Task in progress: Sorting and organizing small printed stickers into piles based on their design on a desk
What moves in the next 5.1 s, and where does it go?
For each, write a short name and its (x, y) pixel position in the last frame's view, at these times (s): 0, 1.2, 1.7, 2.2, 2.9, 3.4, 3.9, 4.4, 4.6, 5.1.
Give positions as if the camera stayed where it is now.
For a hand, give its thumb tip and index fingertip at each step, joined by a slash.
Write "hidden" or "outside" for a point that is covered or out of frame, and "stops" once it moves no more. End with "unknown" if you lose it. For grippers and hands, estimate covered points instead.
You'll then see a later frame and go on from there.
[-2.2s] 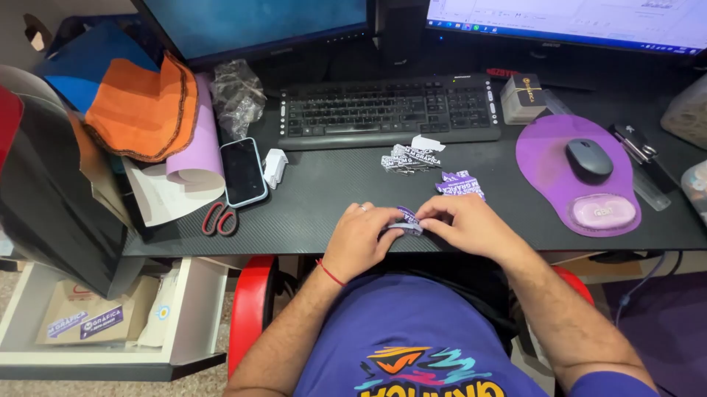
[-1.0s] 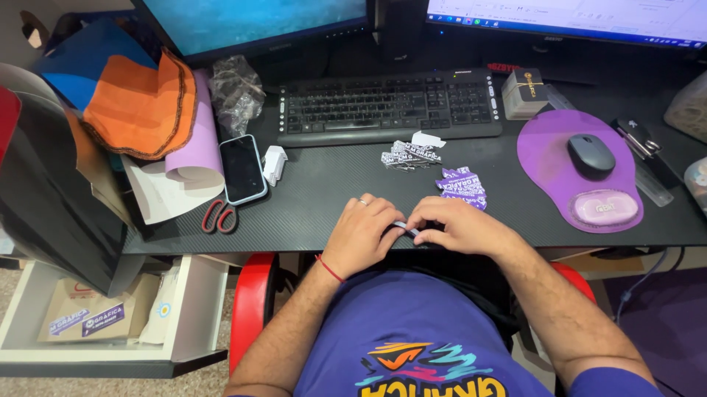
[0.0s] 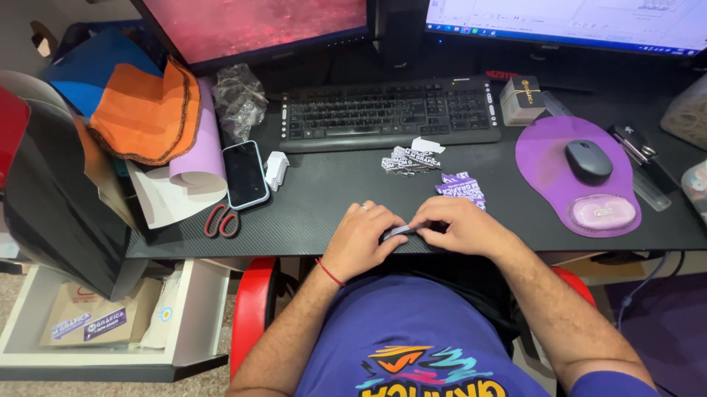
purple printed sticker: hidden (457, 188) (462, 183) (462, 181) (399, 217) hidden hidden hidden hidden hidden
left hand: (403, 239)/(402, 227) (399, 231)/(402, 226) (400, 232)/(402, 226) (399, 231)/(402, 226) (400, 229)/(402, 206) (400, 231)/(408, 214) (401, 231)/(406, 228) stops
right hand: (419, 231)/(412, 228) (467, 189)/(471, 179) (477, 189)/(480, 176) (483, 182)/(482, 173) (420, 230)/(414, 222) (416, 245)/(418, 233) (419, 247)/(417, 231) (418, 251)/(417, 235) (418, 241)/(417, 234) (421, 232)/(417, 227)

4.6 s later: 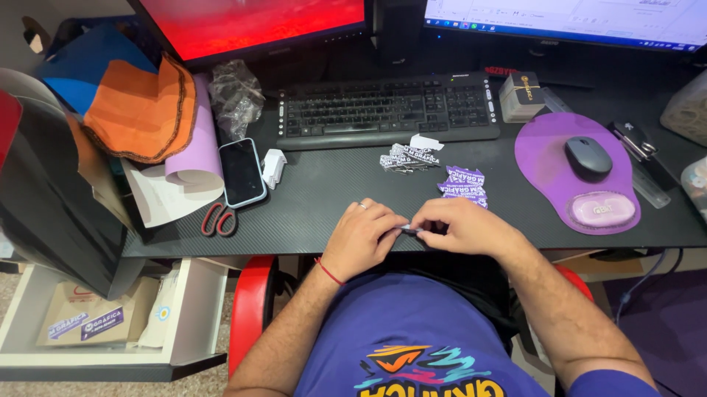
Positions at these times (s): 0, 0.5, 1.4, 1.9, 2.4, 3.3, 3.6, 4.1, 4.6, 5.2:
purple printed sticker: hidden (466, 177) (465, 179) (442, 214) hidden hidden hidden hidden hidden hidden
right hand: (417, 239)/(417, 232) (420, 230)/(416, 225) (475, 185)/(480, 170) (458, 210)/(457, 202) (412, 222)/(412, 211) (416, 225)/(412, 222) (412, 232)/(410, 226) (413, 231)/(409, 226) (415, 235)/(415, 227) (414, 228)/(411, 226)

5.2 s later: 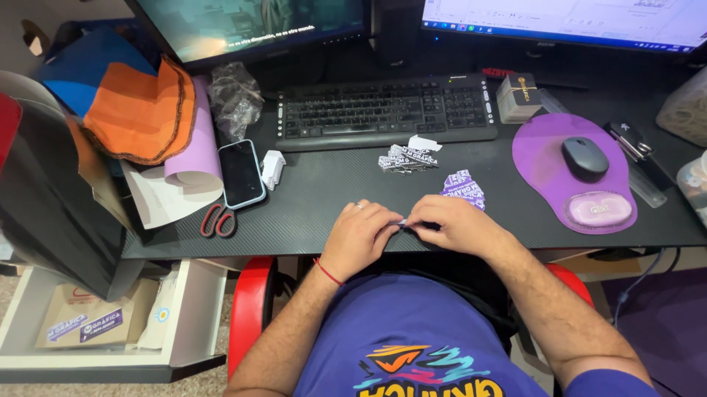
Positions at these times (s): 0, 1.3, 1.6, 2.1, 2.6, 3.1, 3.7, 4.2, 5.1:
purple printed sticker: hidden (461, 185) (463, 188) (458, 186) (404, 213) hidden hidden hidden hidden
right hand: (413, 228)/(410, 226) (478, 185)/(482, 177) (472, 194)/(479, 180) (478, 187)/(477, 179) (417, 223)/(418, 216) (412, 220)/(409, 205) (413, 222)/(410, 213) (416, 230)/(412, 214) (485, 193)/(484, 179)

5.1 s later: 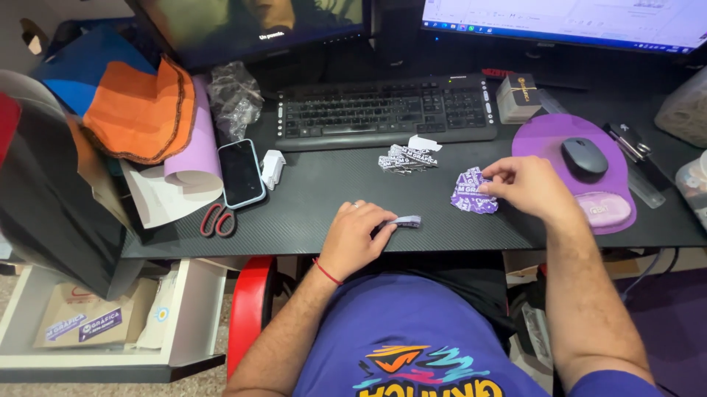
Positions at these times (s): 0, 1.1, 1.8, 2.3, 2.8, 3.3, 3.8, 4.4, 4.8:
purple printed sticker: hidden (483, 181) (470, 179) (405, 234) (402, 218) hidden hidden hidden hidden
right hand: (485, 193)/(484, 179) (496, 183)/(488, 176) (483, 190)/(474, 162) (422, 228)/(419, 222) (414, 223)/(417, 212) (414, 222)/(411, 212) (435, 204)/(431, 189) (482, 178)/(483, 172) (487, 174)/(488, 152)

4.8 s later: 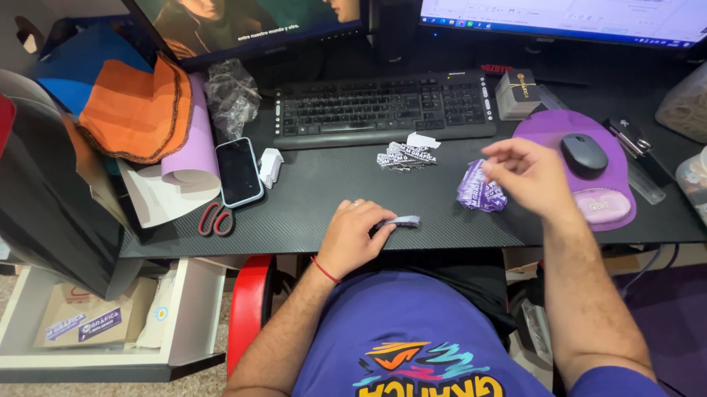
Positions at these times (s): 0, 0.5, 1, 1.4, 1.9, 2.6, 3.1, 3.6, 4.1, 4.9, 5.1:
purple printed sticker: (473, 176) (402, 204) (403, 213) (401, 212) (473, 158) (495, 149) (470, 164) (458, 180) stops
left hand: (393, 226)/(395, 220) (394, 228)/(396, 223) (393, 226)/(394, 217) (392, 226)/(388, 209) (390, 226)/(387, 207) (391, 228)/(389, 210) (395, 227)/(396, 221) (389, 225)/(390, 217) (390, 229)/(391, 216) (389, 221)/(399, 213) (389, 222)/(399, 213)
right hand: (486, 171)/(487, 149) (421, 209)/(415, 194) (421, 216)/(410, 217) (417, 216)/(405, 209) (493, 162)/(489, 150) (494, 167)/(495, 151) (477, 182)/(479, 155) (452, 199)/(453, 177) (415, 217)/(410, 210) (405, 218)/(399, 212) (405, 218)/(402, 216)

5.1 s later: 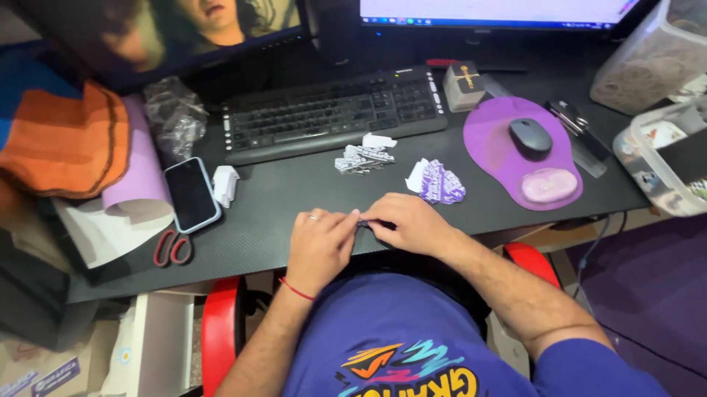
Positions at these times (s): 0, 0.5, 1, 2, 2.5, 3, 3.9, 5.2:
stack of purple stickers: (361, 223) (355, 223) (350, 222) (259, 195) (246, 185) (241, 183) (251, 186) (251, 186)
purple printed sticker: (416, 175) (416, 175) (416, 175) (416, 175) (416, 175) (416, 175) (425, 177) (363, 211)
left hand: (353, 228)/(361, 217) (346, 231)/(352, 217) (342, 229)/(347, 223) (244, 210)/(247, 216) (240, 204)/(239, 200) (261, 206)/(254, 201) (426, 195)/(409, 181) (341, 214)/(353, 222)
right hand: (367, 222)/(365, 220) (367, 224)/(364, 224) (366, 225)/(360, 225) (278, 182)/(276, 172) (260, 174)/(258, 158) (254, 180)/(255, 169) (448, 195)/(455, 172) (424, 196)/(421, 188)

